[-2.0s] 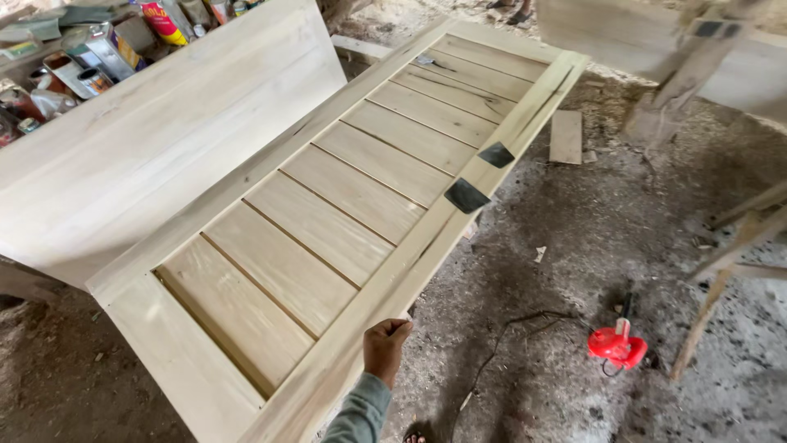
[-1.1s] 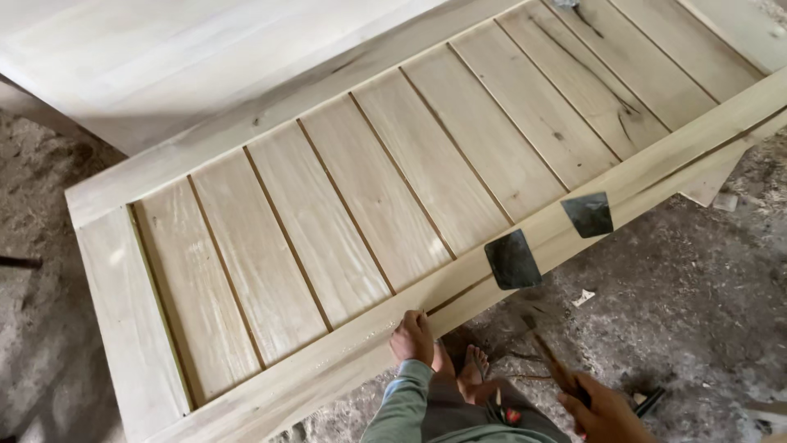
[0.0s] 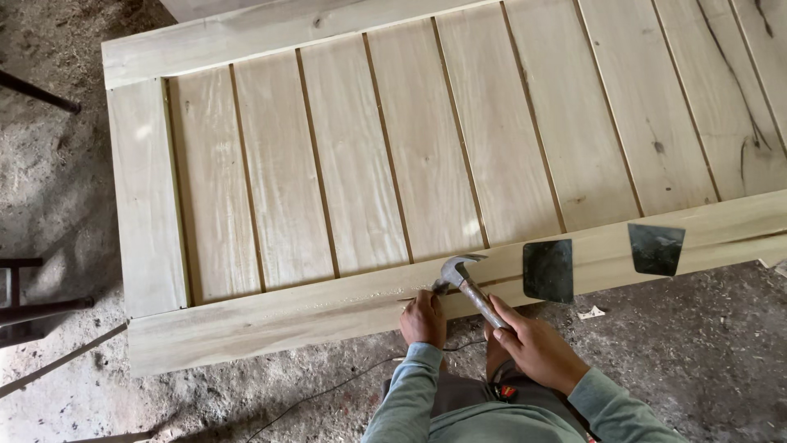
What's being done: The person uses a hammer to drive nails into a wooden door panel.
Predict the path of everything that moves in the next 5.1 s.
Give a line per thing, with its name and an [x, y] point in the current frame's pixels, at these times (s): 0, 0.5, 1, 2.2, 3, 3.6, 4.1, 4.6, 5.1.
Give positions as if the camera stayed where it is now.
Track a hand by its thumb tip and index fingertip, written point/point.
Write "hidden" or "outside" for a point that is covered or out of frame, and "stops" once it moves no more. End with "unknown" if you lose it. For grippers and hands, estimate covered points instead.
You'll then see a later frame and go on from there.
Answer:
claw hammer: [484, 308] [496, 303] [491, 308] [502, 306] [469, 324] [483, 320] [473, 325] [484, 344] [478, 348]
left hand: [434, 295]/[432, 300] [435, 300]/[434, 304] [438, 304]/[435, 307] [408, 308]/[411, 312] [299, 315]/[299, 319] [297, 318]/[297, 322] [297, 310]/[297, 315] [313, 316]/[313, 322] [321, 312]/[320, 315]
right hand: [496, 335]/[493, 291] [504, 329]/[500, 285] [501, 336]/[495, 292] [510, 336]/[504, 294] [480, 346]/[478, 305] [488, 347]/[480, 321] [465, 330]/[464, 342] [478, 350]/[469, 360] [470, 354]/[466, 357]

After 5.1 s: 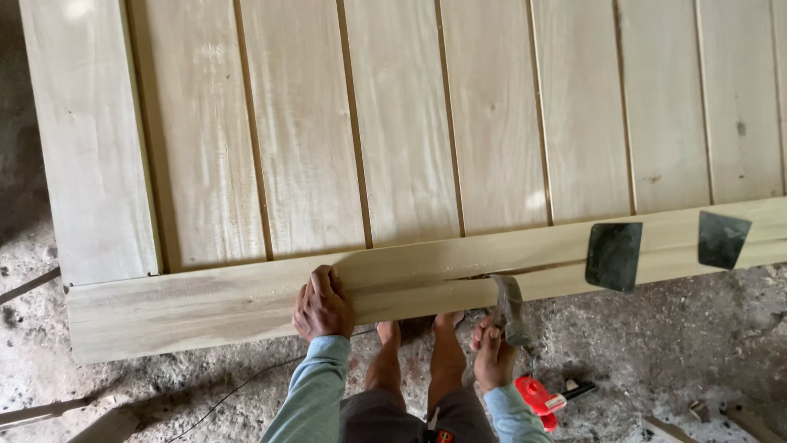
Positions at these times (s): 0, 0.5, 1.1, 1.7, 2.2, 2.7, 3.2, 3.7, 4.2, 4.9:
claw hammer: [502, 322] [509, 318] [506, 320] [506, 314] [517, 321] [524, 355] [531, 370] [593, 351] [597, 332] [582, 299]
thin nail-like wooden stick: hidden hidden hidden hidden hidden hidden hidden [544, 340] [562, 329] [534, 291]
left hand: [333, 272]/[330, 274] [339, 269]/[335, 272] [339, 268]/[337, 272] [343, 268]/[340, 271] [342, 267]/[340, 271] [409, 297]/[432, 315] [497, 322]/[516, 332] [537, 334]/[543, 350] [554, 319]/[551, 347] [531, 297]/[533, 292]
right hand: [495, 330]/[484, 329] [505, 328]/[488, 326] [494, 327]/[489, 322] [495, 322]/[488, 323] [506, 329]/[495, 329] [489, 350]/[498, 355] [501, 369]/[505, 359] [554, 350]/[569, 347] [564, 344]/[579, 341] [550, 297]/[559, 303]

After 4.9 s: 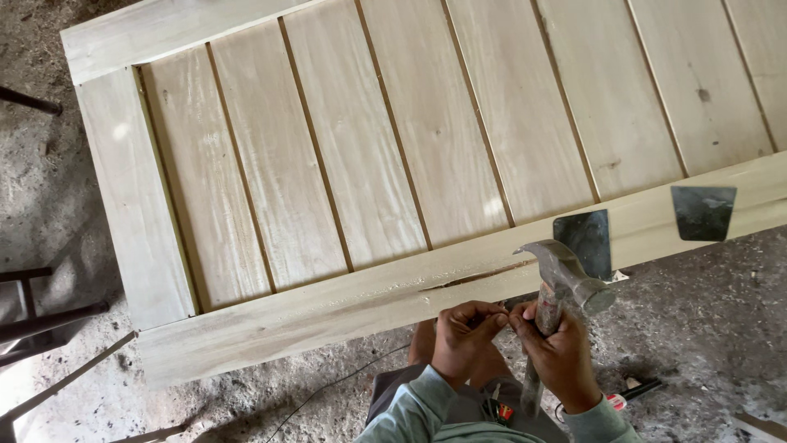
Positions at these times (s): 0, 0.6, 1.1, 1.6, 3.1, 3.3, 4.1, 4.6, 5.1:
claw hammer: [547, 314] [533, 299] [531, 285] [519, 278] [520, 267] [508, 281] [471, 309] [471, 312] [478, 319]
thin nail-like wooden stick: [502, 313] [439, 278] [431, 282] [430, 283] hidden hidden hidden hidden hidden
left hand: [501, 318]/[503, 312] [451, 279]/[446, 278] [450, 277]/[444, 280] [450, 276]/[444, 279] [333, 274]/[332, 275] stops
right hand: [516, 316]/[526, 321] [529, 317]/[533, 304] [535, 304]/[533, 264] [524, 295]/[515, 254] [526, 289]/[517, 247] [517, 298]/[509, 258] [456, 312]/[459, 310] stops

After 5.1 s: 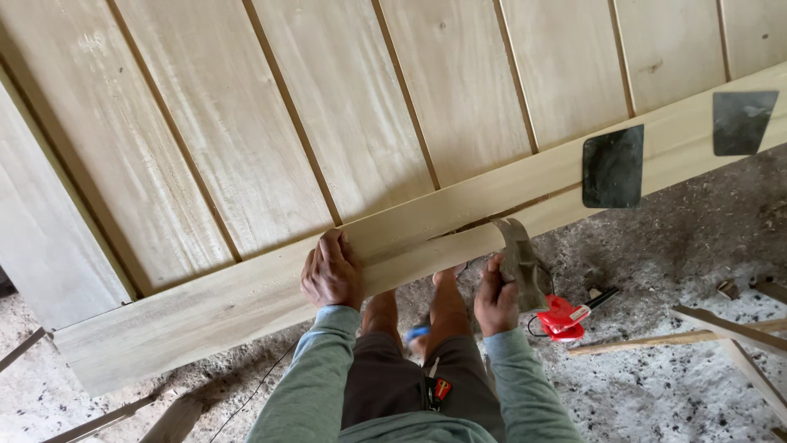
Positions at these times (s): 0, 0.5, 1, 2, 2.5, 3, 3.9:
claw hammer: [513, 271] [503, 265] [504, 263] [535, 307] [515, 388] [568, 384] [617, 192]
left hand: [342, 234]/[340, 236] [341, 234]/[338, 235] [341, 233]/[338, 236] [422, 283]/[432, 284] [466, 340]/[482, 358] [495, 372]/[490, 366] [479, 213]/[475, 216]
right hand: [490, 264]/[487, 257] [487, 263]/[489, 258] [488, 259]/[493, 252] [500, 298]/[502, 297] [475, 377]/[476, 375] [517, 369]/[523, 373] [607, 217]/[611, 172]

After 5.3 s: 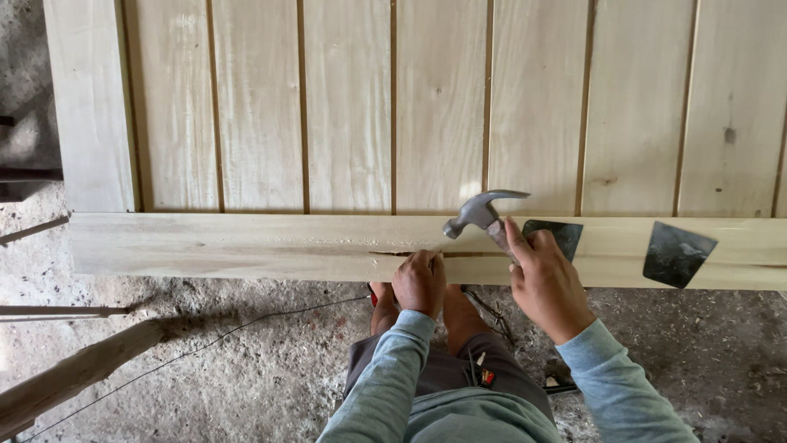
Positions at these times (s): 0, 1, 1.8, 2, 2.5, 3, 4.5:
claw hammer: [513, 247] [506, 245] [494, 247] [502, 248] [477, 261] [469, 255] [503, 285]
left hand: [438, 256]/[434, 260] [438, 254]/[436, 251] [313, 219]/[313, 220] [269, 208]/[266, 203] [268, 217]/[265, 209] stops
right hand: [513, 269]/[505, 221] [514, 267]/[502, 219] [507, 265]/[493, 219] [507, 273]/[498, 224] [498, 274]/[464, 233] [477, 266]/[444, 233] [486, 301]/[496, 282]

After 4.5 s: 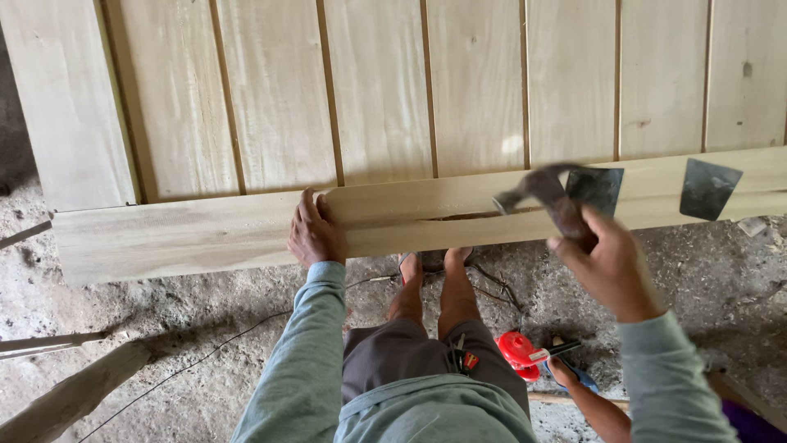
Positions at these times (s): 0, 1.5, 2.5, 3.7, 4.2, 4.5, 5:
claw hammer: [573, 226] [523, 262] [524, 268] [591, 259] [618, 207] [614, 200] [600, 182]
thin nail-like wooden stick: hidden hidden hidden [553, 254] [514, 200] [516, 200] [505, 197]
left hand: [318, 196]/[308, 189] [332, 201]/[320, 195] [373, 215]/[375, 214] [550, 260]/[548, 255] [516, 198]/[513, 200] [512, 199]/[508, 205] [504, 201]/[501, 209]
right hand: [558, 245]/[565, 225] [513, 254]/[509, 258] [503, 264]/[504, 257] [559, 258]/[564, 249] [608, 224]/[620, 197] [605, 217]/[620, 181] [598, 199]/[591, 153]

